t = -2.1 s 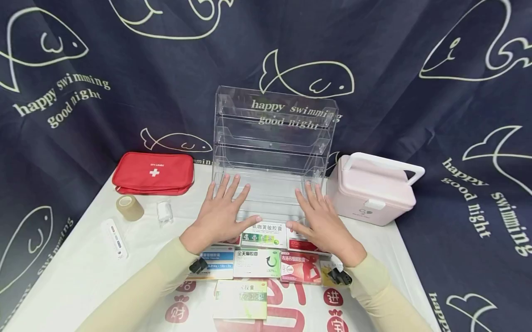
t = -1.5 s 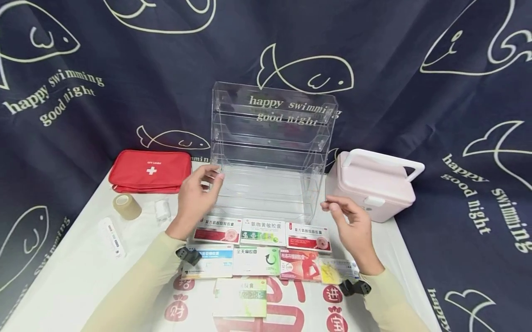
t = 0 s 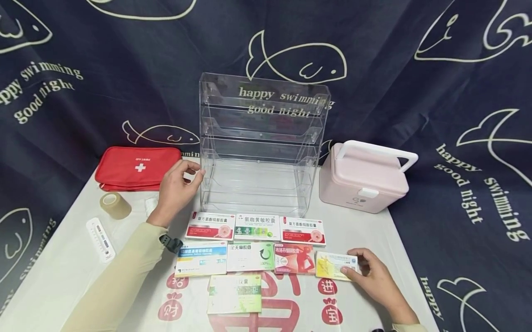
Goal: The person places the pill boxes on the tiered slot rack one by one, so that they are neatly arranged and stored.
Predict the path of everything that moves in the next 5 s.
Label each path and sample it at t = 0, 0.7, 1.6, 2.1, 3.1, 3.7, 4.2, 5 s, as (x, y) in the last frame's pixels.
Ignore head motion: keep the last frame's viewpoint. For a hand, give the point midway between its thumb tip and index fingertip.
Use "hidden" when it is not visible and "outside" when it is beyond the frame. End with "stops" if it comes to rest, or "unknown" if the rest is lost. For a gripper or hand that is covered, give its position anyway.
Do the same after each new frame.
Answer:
yellow and white pill box: (337, 267) (337, 263) (334, 257) (330, 211) (251, 75) (233, 81) (227, 88) (228, 90)
right hand: (351, 262) (355, 261) (354, 258) (352, 216) (268, 68) (249, 72) (242, 81) (246, 84)

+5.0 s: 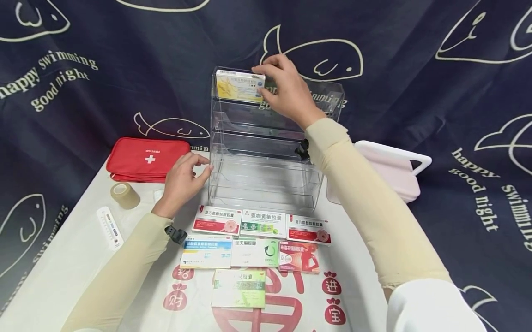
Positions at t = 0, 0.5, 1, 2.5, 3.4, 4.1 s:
right hand: (259, 80) (298, 169) (330, 223) stops

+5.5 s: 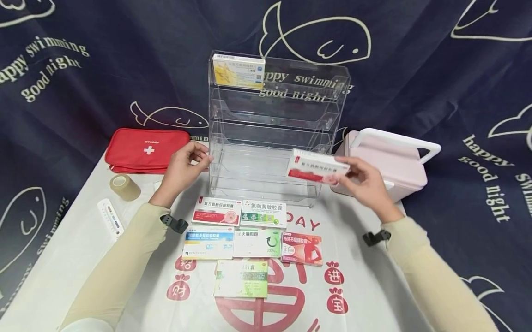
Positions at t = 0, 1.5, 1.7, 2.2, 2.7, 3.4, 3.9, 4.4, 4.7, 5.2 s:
white pill box with red stripe: (318, 169) (315, 72) stops
red pill box: (303, 249) (303, 249) (303, 249) (303, 249) (303, 249) (303, 249) (303, 249) (302, 247) (304, 247) (309, 234)
right hand: (343, 169) (338, 64) (339, 63) (339, 62) (339, 66) (350, 82) (303, 216) (311, 245) (318, 245) (325, 236)

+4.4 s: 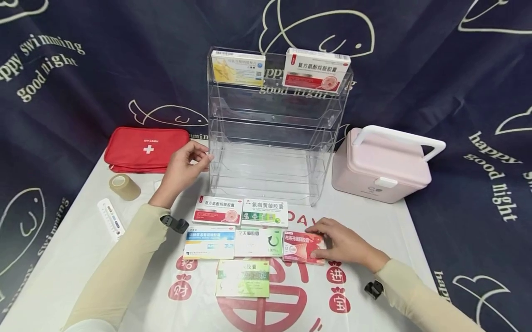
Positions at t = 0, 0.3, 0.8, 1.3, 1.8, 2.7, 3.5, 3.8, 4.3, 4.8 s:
red pill box: (304, 247) (306, 246) (311, 234) (310, 229) (311, 223) (311, 219) (275, 129) (254, 98) (250, 88) (236, 95)
right hand: (313, 244) (320, 245) (328, 235) (327, 229) (328, 224) (328, 218) (297, 125) (274, 93) (269, 82) (252, 89)

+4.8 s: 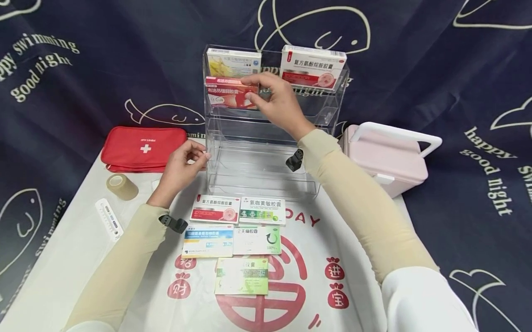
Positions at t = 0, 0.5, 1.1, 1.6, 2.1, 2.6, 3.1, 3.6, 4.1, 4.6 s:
right hand: (248, 87) (246, 94) (248, 95) (249, 94) (249, 94) (258, 96) (278, 190) (286, 217) (289, 212) (291, 214)

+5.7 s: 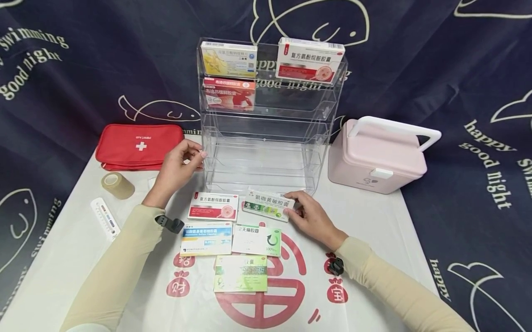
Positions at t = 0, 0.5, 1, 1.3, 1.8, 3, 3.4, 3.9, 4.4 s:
white pill box with green stripe: (269, 205) (269, 204) (270, 201) (275, 182) (295, 105) (299, 97) stops
right hand: (289, 205) (289, 205) (289, 200) (297, 180) (323, 101) (323, 87) (324, 88) (327, 91) (329, 91)

